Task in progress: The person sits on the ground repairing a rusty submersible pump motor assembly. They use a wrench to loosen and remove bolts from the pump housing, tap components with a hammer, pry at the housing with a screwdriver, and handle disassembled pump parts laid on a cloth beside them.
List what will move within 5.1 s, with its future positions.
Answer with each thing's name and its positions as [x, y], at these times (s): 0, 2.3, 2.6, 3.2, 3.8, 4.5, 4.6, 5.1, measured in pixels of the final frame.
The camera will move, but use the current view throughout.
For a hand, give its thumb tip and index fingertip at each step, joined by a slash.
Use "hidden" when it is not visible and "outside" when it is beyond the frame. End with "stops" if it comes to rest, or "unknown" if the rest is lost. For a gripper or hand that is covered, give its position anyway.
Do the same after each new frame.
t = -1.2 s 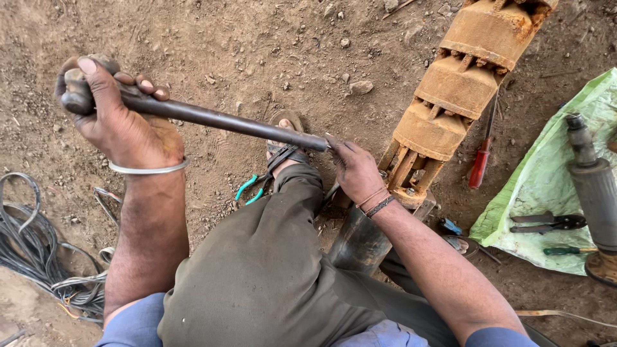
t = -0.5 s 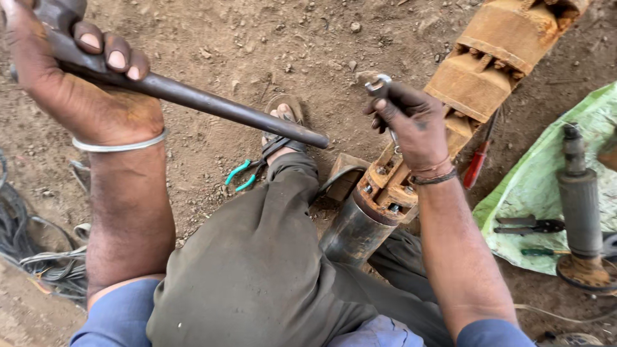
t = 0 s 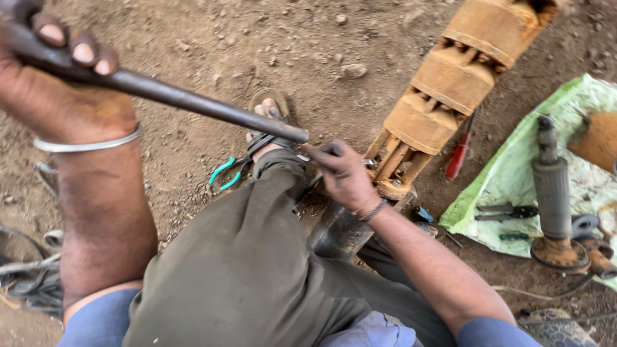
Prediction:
ball-peen hammer with metal handle: [135, 84] hidden outside stops
silver combination wrench: [310, 156] [333, 172] [320, 163] [313, 156] [307, 149] [326, 148] [331, 152] [323, 149]
red-handled screwdriver: [465, 141] [465, 141] [465, 141] [465, 141] [465, 141] [465, 141] [465, 141] [454, 127]
right hand: [322, 153]/[306, 134] [317, 157]/[331, 167] [311, 149]/[318, 155] [294, 146]/[296, 122] [312, 148]/[313, 135] [344, 151]/[338, 131] [371, 147]/[367, 134] [432, 154]/[451, 149]

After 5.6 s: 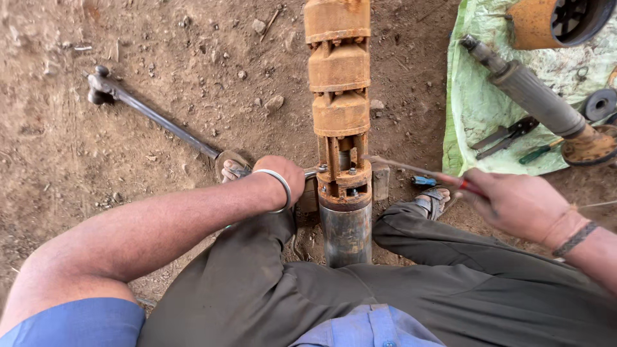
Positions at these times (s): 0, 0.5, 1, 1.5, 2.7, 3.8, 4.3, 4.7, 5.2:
silver combination wrench: [308, 173] [299, 173] [289, 176] [274, 185] [274, 182] [314, 150] hidden hidden hidden
red-handled screwdriver: [439, 177] [372, 163] [361, 166] [354, 172] [352, 169] [387, 127] [385, 124] [387, 125] [395, 100]
left hand: [292, 190]/[289, 188] [287, 185]/[281, 183] [271, 184]/[263, 181] [258, 188]/[253, 192] [258, 179]/[253, 183] [309, 172]/[303, 165] [326, 169]/[318, 163] [345, 168]/[335, 160] [330, 134]/[317, 125]
right hand: [453, 191]/[463, 179] [390, 172]/[393, 164] [373, 169]/[377, 170] [366, 181]/[369, 181] [361, 177]/[362, 178] [403, 132]/[412, 129] [393, 128]/[405, 131] [381, 128]/[400, 122] [394, 94]/[404, 92]

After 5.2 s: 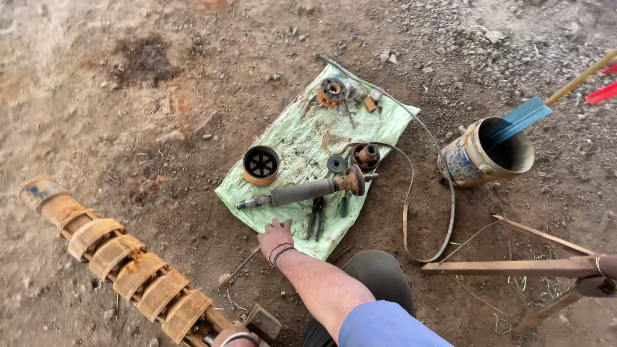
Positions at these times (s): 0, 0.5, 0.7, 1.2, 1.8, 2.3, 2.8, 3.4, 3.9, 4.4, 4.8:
silver combination wrench: hidden hidden hidden hidden [262, 310] [280, 313] [271, 331] outside outside outside outside
left hand: [241, 316]/[229, 318] [243, 319]/[229, 325] [251, 313]/[240, 319] [253, 308]/[245, 317] [272, 308]/[260, 307] [300, 325]/[285, 314] [294, 334]/[283, 322] [298, 342]/[288, 321] [302, 334]/[293, 331] [287, 335]/[279, 319] outside/[247, 319]
right hand: [255, 251]/[261, 243] [242, 280]/[231, 275] [246, 303]/[226, 305] [258, 316]/[250, 314] [282, 273]/[266, 279] [285, 213]/[271, 227] [253, 264]/[238, 282] [228, 309]/[220, 324] [214, 332]/[201, 339] outside outside

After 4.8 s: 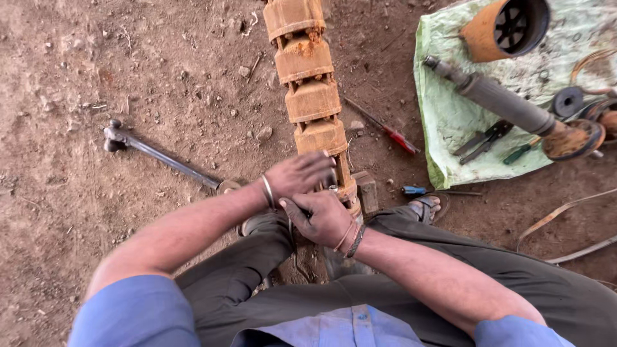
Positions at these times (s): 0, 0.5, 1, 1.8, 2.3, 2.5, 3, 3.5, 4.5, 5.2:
silver combination wrench: [329, 190] [329, 187] [458, 121] [444, 113] stops
red-handled screwdriver: [383, 126] [383, 126] [383, 126] [423, 153] [379, 201] [374, 196] [364, 176] [394, 219] [379, 234] [401, 229]
left hand: [313, 191]/[332, 165] [256, 190]/[252, 171] [308, 190]/[303, 185] [330, 182]/[325, 179] [335, 180]/[327, 181] [338, 181]/[329, 181] [336, 179]/[325, 179] stops
right hand: [288, 204]/[299, 209] [275, 199]/[291, 204] [394, 120]/[405, 118] [437, 180]/[439, 163] [409, 226]/[402, 203] [401, 214]/[394, 192] [395, 191]/[401, 189] [414, 238]/[407, 224] [399, 265]/[382, 237] [414, 260]/[401, 232]

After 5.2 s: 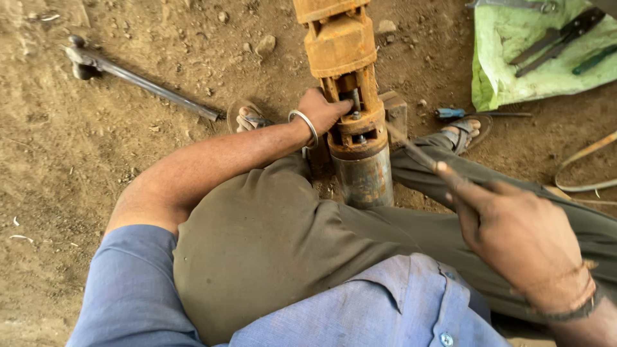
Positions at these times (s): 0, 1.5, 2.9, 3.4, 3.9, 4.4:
red-handled screwdriver: [439, 167] [401, 89] [387, 123] [392, 127] [404, 94] [483, 87]
right hand: [445, 196]/[432, 166] [419, 108]/[420, 102] [402, 152]/[394, 118] [403, 156]/[391, 116] [415, 128]/[403, 105] [474, 120]/[468, 88]

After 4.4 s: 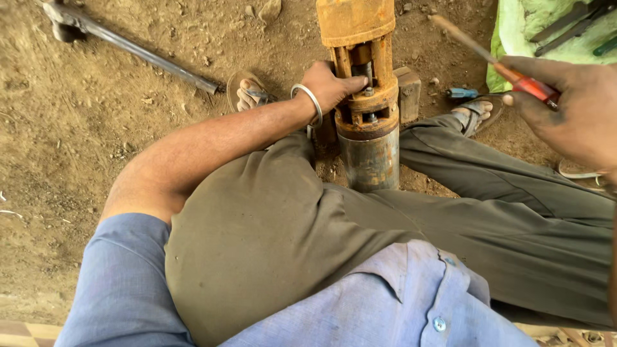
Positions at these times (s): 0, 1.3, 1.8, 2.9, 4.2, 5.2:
red-handled screwdriver: [499, 66] [409, 153] [458, 43] [426, 35] stops
left hand: [362, 82]/[349, 81] [344, 81]/[337, 84] [346, 83]/[340, 77] [346, 94]/[345, 84] [339, 95]/[339, 55] [348, 92]/[347, 60]
right hand: [490, 101]/[486, 66] [435, 181]/[424, 154] [459, 75]/[470, 47] [357, 81]/[373, 77] [378, 49]/[384, 42] [363, 46]/[362, 42]

